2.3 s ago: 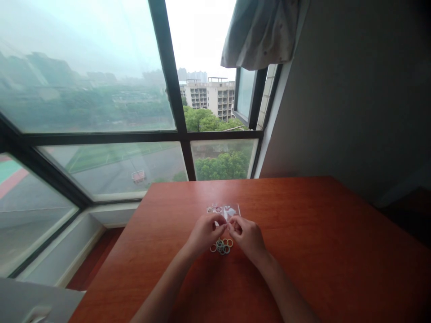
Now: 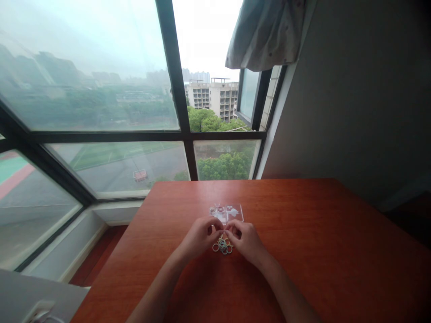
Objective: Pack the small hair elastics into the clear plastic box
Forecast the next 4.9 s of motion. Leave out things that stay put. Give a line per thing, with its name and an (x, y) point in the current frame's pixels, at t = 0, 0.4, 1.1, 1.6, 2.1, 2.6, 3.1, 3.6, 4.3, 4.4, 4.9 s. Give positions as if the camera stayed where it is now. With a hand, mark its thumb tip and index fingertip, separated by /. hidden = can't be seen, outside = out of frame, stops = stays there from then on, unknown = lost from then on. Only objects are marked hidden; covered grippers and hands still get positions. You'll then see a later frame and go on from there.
green hair elastic: hidden hidden hidden hidden hidden (225, 253) (225, 253) (225, 252) (227, 236) (226, 227) (219, 223)
light blue hair elastic: hidden hidden (224, 252) (224, 252) (224, 248) (224, 227) (215, 218) hidden hidden hidden hidden
light blue hair elastic: (224, 231) (212, 218) hidden hidden hidden hidden hidden hidden hidden hidden hidden
left hand: (220, 232)/(221, 234) (209, 219)/(210, 221) (218, 223)/(219, 226) (215, 223)/(216, 225) (209, 219)/(212, 221) (220, 225)/(221, 226) (213, 221)/(214, 224) (210, 219)/(211, 222) (216, 222)/(217, 224) (222, 228)/(223, 230) (218, 224)/(220, 227)
right hand: (227, 232)/(226, 233) (225, 249)/(221, 250) (225, 234)/(223, 236) (225, 237)/(223, 238) (230, 247)/(224, 250) (228, 233)/(225, 235) (229, 237)/(227, 238) (229, 250)/(228, 250) (229, 238)/(229, 240) (229, 232)/(230, 235) (229, 230)/(229, 232)

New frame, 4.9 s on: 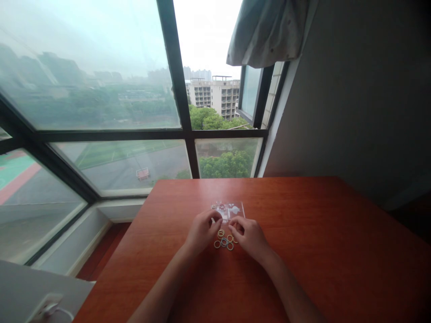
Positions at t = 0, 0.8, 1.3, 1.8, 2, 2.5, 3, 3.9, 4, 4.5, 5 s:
yellow hair elastic: (230, 246) (230, 246) (230, 246) (230, 246) (230, 246) (230, 246) (230, 246) (233, 249) (232, 249) (236, 238) (236, 238)
green hair elastic: (224, 243) (224, 243) (224, 243) (224, 243) (224, 242) (227, 233) (228, 225) (216, 216) hidden hidden hidden
green hair elastic: (226, 241) (224, 241) (227, 225) (216, 216) hidden hidden hidden hidden hidden hidden hidden
left hand: (220, 221)/(221, 224) (211, 216)/(214, 217) (224, 225)/(224, 230) (212, 216)/(214, 218) (211, 215)/(213, 216) (219, 220)/(220, 223) (225, 228)/(225, 230) (213, 216)/(214, 219) (212, 216)/(214, 217) (224, 224)/(224, 227) (215, 218)/(216, 220)
right hand: (231, 227)/(230, 230) (229, 243)/(225, 246) (229, 231)/(228, 234) (227, 237)/(226, 238) (226, 240)/(226, 241) (228, 230)/(229, 233) (230, 227)/(230, 228) (237, 244)/(236, 246) (237, 244)/(235, 247) (232, 226)/(232, 228) (227, 232)/(226, 234)

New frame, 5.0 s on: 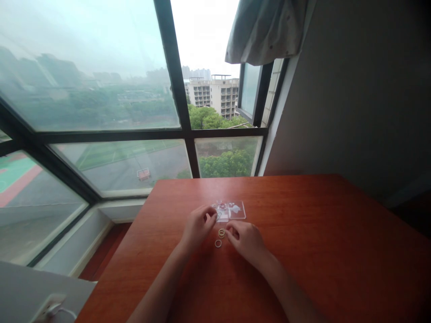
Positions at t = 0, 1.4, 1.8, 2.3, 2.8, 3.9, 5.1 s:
pale mint hair elastic: (218, 243) (225, 241) (228, 223) (214, 216) hidden hidden hidden
left hand: (216, 217)/(217, 219) (220, 222)/(221, 225) (226, 227)/(227, 229) (211, 214)/(212, 218) (212, 212)/(213, 214) (214, 214)/(216, 218) (214, 211)/(215, 202)
right hand: (228, 231)/(227, 234) (229, 238)/(228, 239) (231, 225)/(230, 226) (241, 230)/(239, 231) (241, 234)/(239, 236) stops

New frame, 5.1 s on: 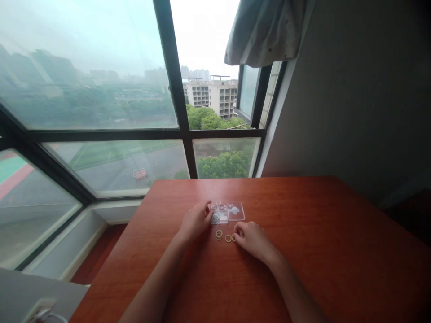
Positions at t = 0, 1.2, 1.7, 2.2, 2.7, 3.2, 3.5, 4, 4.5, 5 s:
yellow hair elastic: (228, 239) (228, 239) (228, 241) (228, 243) (229, 240) (227, 221) (220, 214) hidden hidden hidden
yellow hair elastic: (219, 233) (219, 233) (219, 233) (219, 233) (219, 233) (219, 233) (221, 233) (225, 233) (229, 222) (229, 220)
left hand: (211, 212)/(212, 203) (219, 216)/(221, 215) (216, 219)/(218, 217) (217, 218)/(219, 219) (221, 223)/(224, 225) (224, 223)/(226, 226) (219, 214)/(221, 216) (215, 216)/(218, 218) (226, 225)/(228, 227) (226, 224)/(228, 227)
right hand: (237, 235)/(237, 237) (231, 237)/(232, 237) (231, 238)/(232, 240) (233, 236)/(231, 238) (230, 237)/(230, 240) (232, 223)/(232, 225) (222, 234)/(221, 234) (228, 235)/(228, 236) (232, 223)/(233, 226) (232, 223)/(232, 226)

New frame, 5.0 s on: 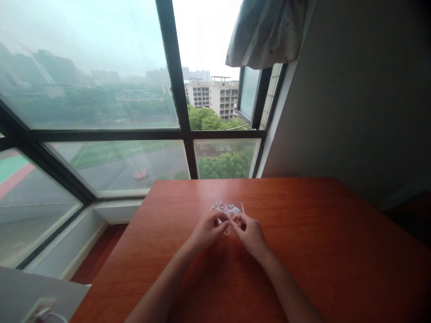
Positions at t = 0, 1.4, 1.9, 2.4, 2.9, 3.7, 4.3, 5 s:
yellow hair elastic: (230, 221) (228, 222) (228, 221) (223, 215) hidden hidden hidden hidden
pale yellow hair elastic: (227, 231) (227, 231) (227, 231) (227, 231) (228, 237) (229, 223) (219, 214) hidden
left hand: (227, 224)/(229, 227) (225, 223)/(226, 225) (224, 222)/(226, 224) (218, 214)/(220, 217) (218, 215)/(220, 215) (226, 225)/(228, 227) (218, 215)/(219, 217) (214, 219)/(211, 203)
right hand: (232, 223)/(233, 226) (231, 225)/(230, 227) (232, 223)/(230, 225) (229, 232)/(230, 234) (230, 234)/(231, 237) (233, 223)/(232, 224) (238, 221)/(235, 220) (244, 216)/(245, 210)

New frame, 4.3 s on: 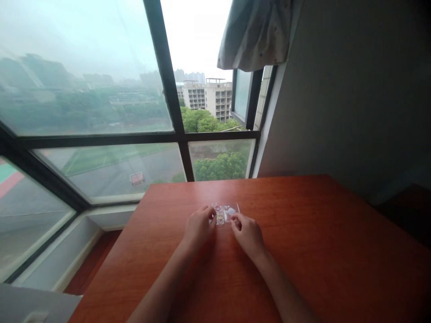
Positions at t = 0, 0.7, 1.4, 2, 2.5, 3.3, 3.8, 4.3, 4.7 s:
clear plastic box with hinged lid: (224, 214) (224, 214) (218, 217) (223, 225) (222, 224) (223, 227) (223, 227) (230, 220) (257, 210)
left hand: (214, 217)/(215, 219) (210, 221)/(207, 205) (217, 228)/(216, 210) (223, 239)/(223, 213) (222, 239)/(222, 209) (222, 244)/(225, 219) (224, 243)/(224, 219) (222, 226)/(221, 214) (220, 226)/(222, 222)
right hand: (234, 222)/(231, 222) (240, 217)/(241, 210) (227, 231)/(220, 221) (227, 235)/(223, 220) (225, 235)/(220, 221) (226, 241)/(217, 226) (227, 239)/(224, 215) (231, 227)/(234, 209) (255, 213)/(260, 199)

